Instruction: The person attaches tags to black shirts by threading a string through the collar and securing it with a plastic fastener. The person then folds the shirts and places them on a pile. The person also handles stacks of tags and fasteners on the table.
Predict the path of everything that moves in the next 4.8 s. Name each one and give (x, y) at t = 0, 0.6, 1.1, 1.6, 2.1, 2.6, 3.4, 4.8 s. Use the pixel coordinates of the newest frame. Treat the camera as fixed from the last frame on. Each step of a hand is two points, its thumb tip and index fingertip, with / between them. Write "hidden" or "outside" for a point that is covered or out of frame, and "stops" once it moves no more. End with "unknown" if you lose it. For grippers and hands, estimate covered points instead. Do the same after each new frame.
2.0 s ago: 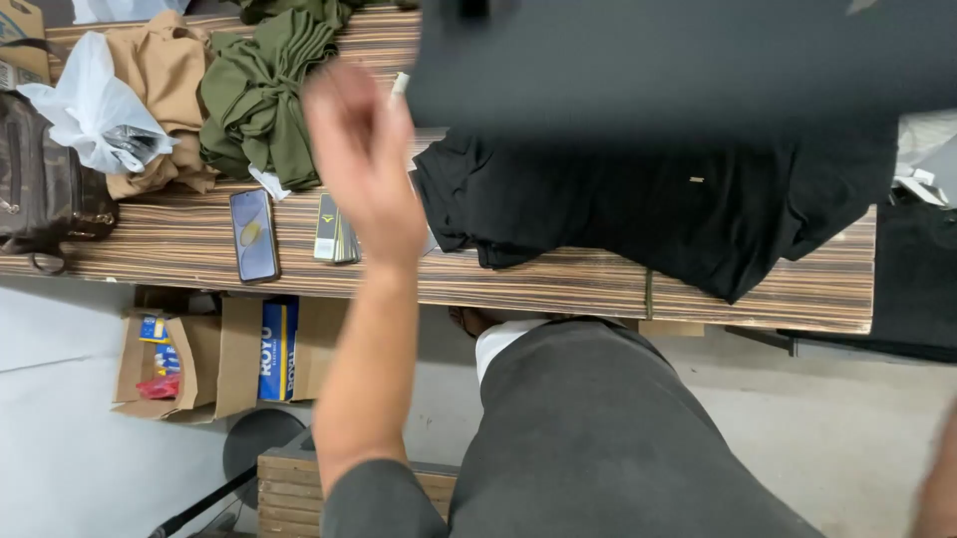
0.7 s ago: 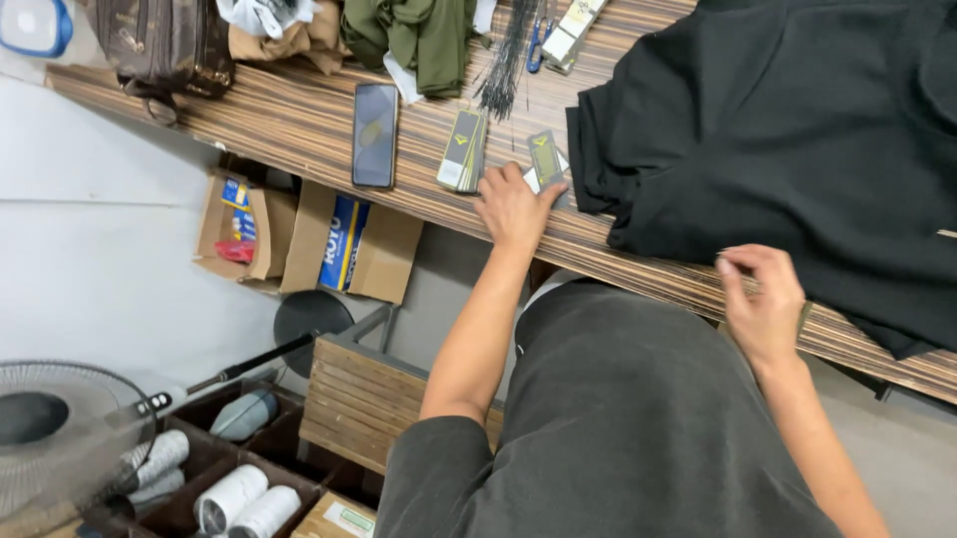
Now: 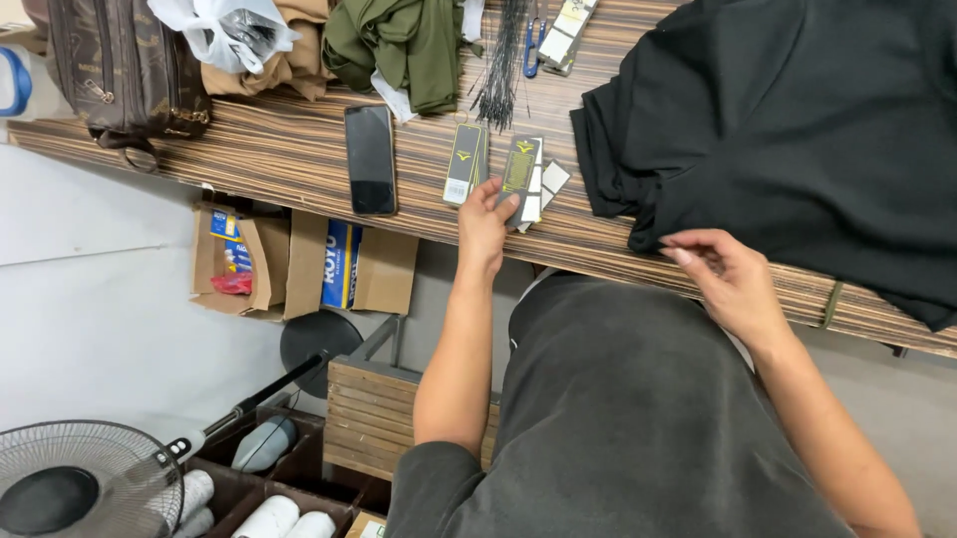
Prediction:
black and yellow hang tag: (519, 176) (568, 206) (521, 202) (483, 186) (491, 179) (547, 171) (632, 189) (644, 221)
white three-panel tag: (534, 187) (592, 208) (546, 203) (511, 180) (516, 175) (572, 182) (659, 144) hidden
white three-panel tag: hidden (609, 204) (555, 178) (564, 176) (572, 174) (571, 172) (570, 168) (553, 196)
left hand: (519, 199)/(505, 183) (567, 224)/(564, 222) (523, 215)/(518, 212) (495, 203)/(495, 200) (500, 197)/(499, 192) (545, 206)/(539, 191) (576, 213)/(582, 194) (480, 59)/(476, 70)
right hand: (677, 255)/(673, 237) (586, 202)/(595, 203) (538, 180)/(544, 181) (538, 182)/(562, 138) (574, 178)/(568, 156) (567, 166)/(552, 154) (637, 177)/(621, 143) (649, 199)/(648, 165)

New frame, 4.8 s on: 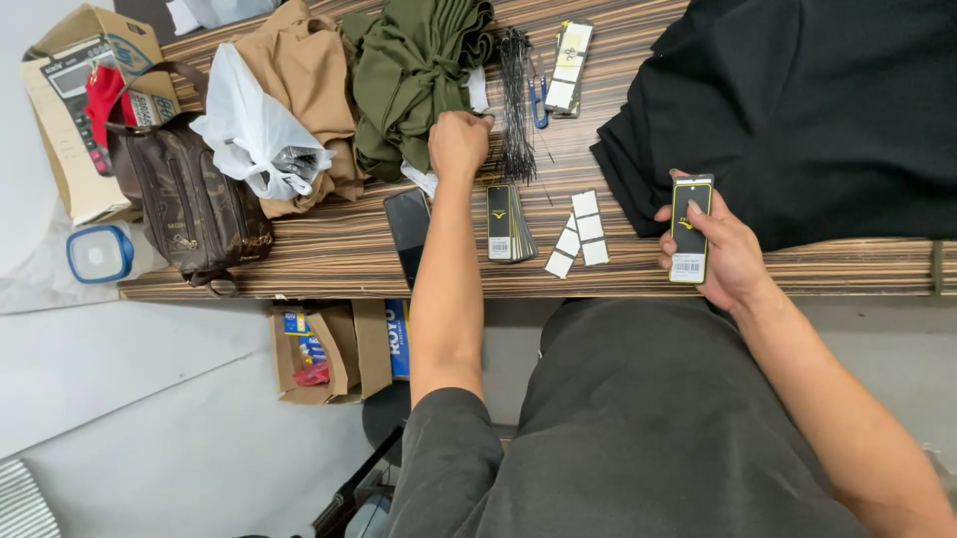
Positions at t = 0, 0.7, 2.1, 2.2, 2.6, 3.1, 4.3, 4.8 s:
black T-shirt: (822, 120) (822, 120) (822, 120) (822, 120) (822, 120) (822, 120) (856, 119) (834, 127)
black and yellow hang tag: (689, 230) (701, 227) (806, 240) (808, 237) (839, 231) (954, 225) outside outside
thin black string fastener: (490, 120) (507, 140) (828, 197) (831, 192) (878, 181) outside outside outside
left hand: (488, 122)/(487, 132) (497, 147)/(496, 144) (821, 202)/(823, 200) (824, 198)/(826, 193) (864, 194)/(879, 177) outside outside outside
right hand: (688, 207)/(676, 174) (703, 198)/(687, 180) (805, 227)/(780, 219) (802, 224)/(777, 214) (837, 214)/(810, 197) outside/(936, 156) outside outside

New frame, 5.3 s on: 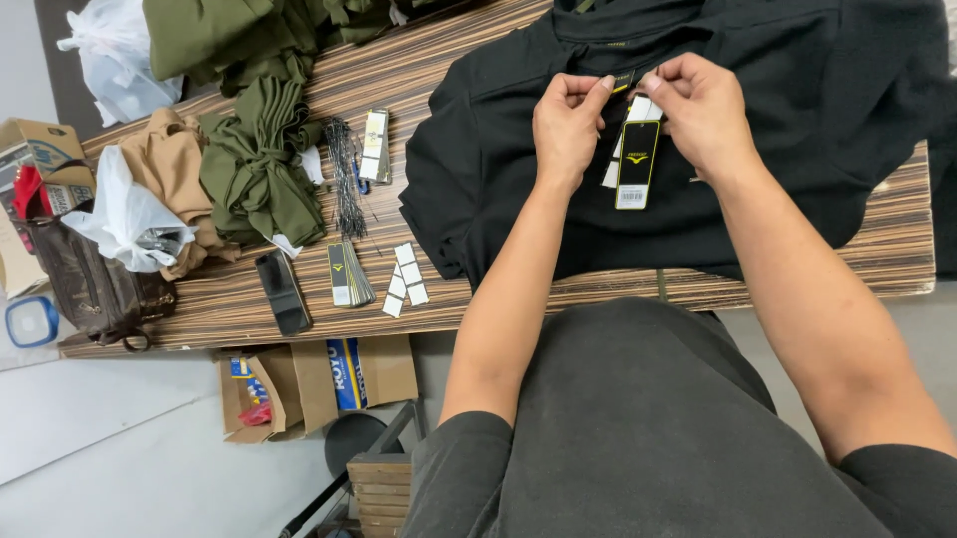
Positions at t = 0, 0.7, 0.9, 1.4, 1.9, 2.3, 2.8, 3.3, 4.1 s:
white three-panel tag: (616, 161) (615, 160) (620, 164) (618, 171) (621, 173) (620, 173) (623, 177) (626, 187) (623, 195)
left hand: (610, 80)/(601, 92) (610, 89)/(603, 101) (609, 90)/(603, 96) (595, 98)/(595, 91) (601, 101)/(602, 100) (614, 85)/(611, 88) (619, 95)/(616, 103) (603, 106)/(603, 112) (608, 103)/(611, 99)
right hand: (644, 79)/(648, 89) (631, 72)/(646, 89) (626, 80)/(647, 90) (626, 84)/(653, 88) (637, 74)/(657, 86) (634, 79)/(656, 92) (638, 85)/(659, 99) (630, 82)/(653, 100) (626, 87)/(645, 103)

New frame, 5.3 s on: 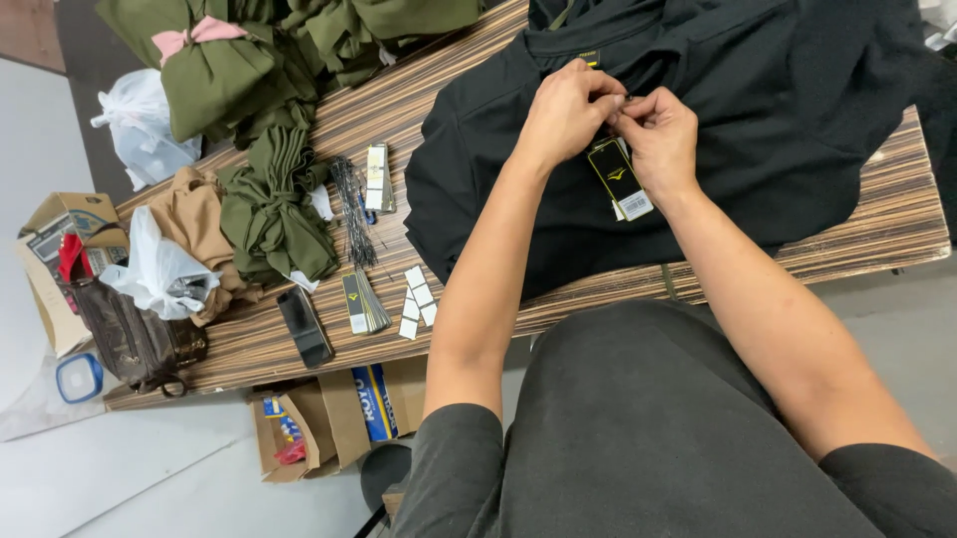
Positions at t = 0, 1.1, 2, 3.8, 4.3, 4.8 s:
black T-shirt: (650, 172) (656, 172) (655, 173) (798, 357) outside outside
left hand: (615, 98)/(622, 100) (623, 99)/(623, 108) (623, 104)/(619, 115) (437, 457)/(424, 455) (938, 242)/(924, 224) outside

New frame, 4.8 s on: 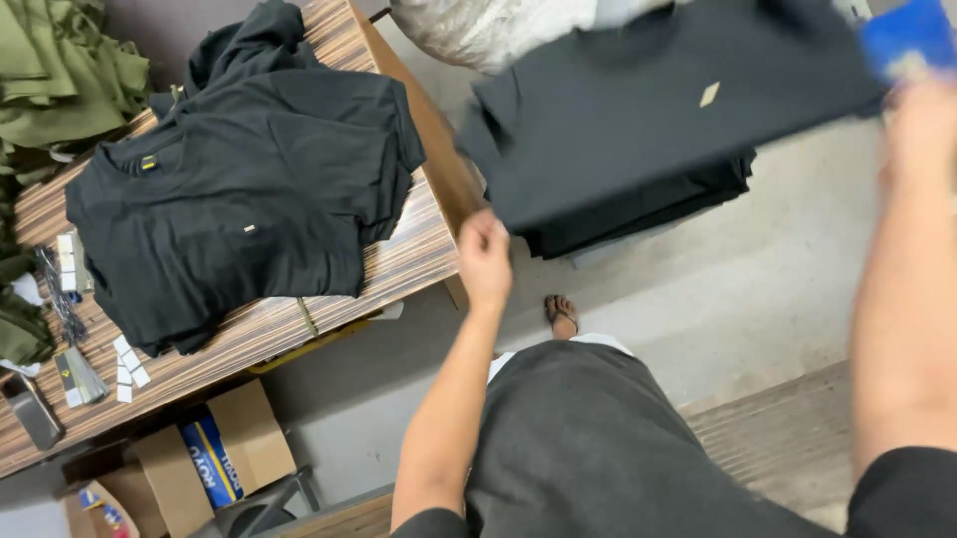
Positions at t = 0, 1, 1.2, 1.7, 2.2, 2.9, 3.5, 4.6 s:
black T-shirt: (673, 112) (497, 208) (497, 208) hidden hidden hidden hidden hidden
black T-shirt: (239, 209) (239, 209) (274, 204) (315, 210) (378, 201) (412, 189) stops
white three-panel tag: (124, 380) (124, 380) (124, 380) (124, 380) (146, 359) (111, 359) (160, 355) (136, 353)
black and yellow hang tag: hidden hidden hidden hidden hidden hidden (73, 375) (41, 382)
left hand: (501, 231)/(493, 217) (162, 473)/(218, 459) (131, 317)/(92, 322) (161, 342)/(160, 338) (155, 351)/(143, 356) (86, 359)/(100, 357) (74, 379)/(55, 386) (32, 391)/(53, 390)
right hand: (883, 119)/(877, 121) (374, 260)/(394, 233) (370, 247)/(395, 221) (430, 211)/(443, 211) (418, 243)/(439, 259) (144, 345)/(146, 337) (152, 337)/(158, 342) (129, 351)/(139, 349)

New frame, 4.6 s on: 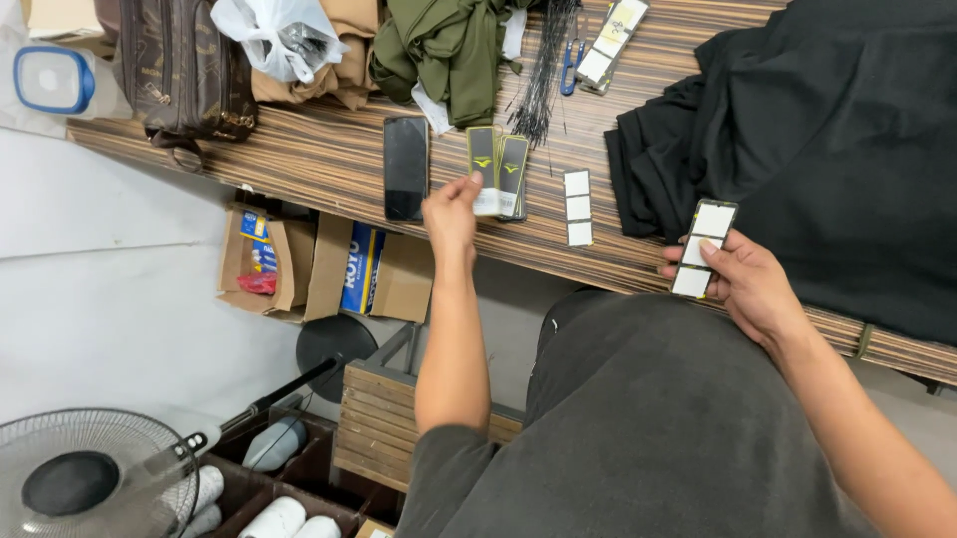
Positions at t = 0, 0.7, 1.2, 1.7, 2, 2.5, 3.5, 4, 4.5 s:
black and yellow hang tag: (483, 167) (717, 235) (710, 233) (710, 230) (707, 233) (707, 239) (778, 232) (820, 293) (941, 336)
stack of black and yellow tags: (508, 176) (508, 176) (508, 176) (507, 178) (504, 178) (524, 194) stops
thin black string fastener: hidden hidden hidden hidden hidden (522, 100) (551, 93) (871, 233) outside
left hand: (479, 175)/(476, 181) (607, 239)/(607, 244) (568, 225)/(570, 201) (530, 209)/(488, 197) (518, 198)/(471, 184) (521, 100)/(513, 114) (553, 107)/(536, 79) (852, 229)/(844, 220) outside
right hand: (703, 244)/(688, 239) (722, 219)/(699, 218) (711, 226)/(692, 213) (706, 225)/(692, 217) (707, 229)/(690, 221) (709, 231)/(687, 224) (789, 217)/(761, 209) (840, 280)/(806, 272) outside/(916, 317)

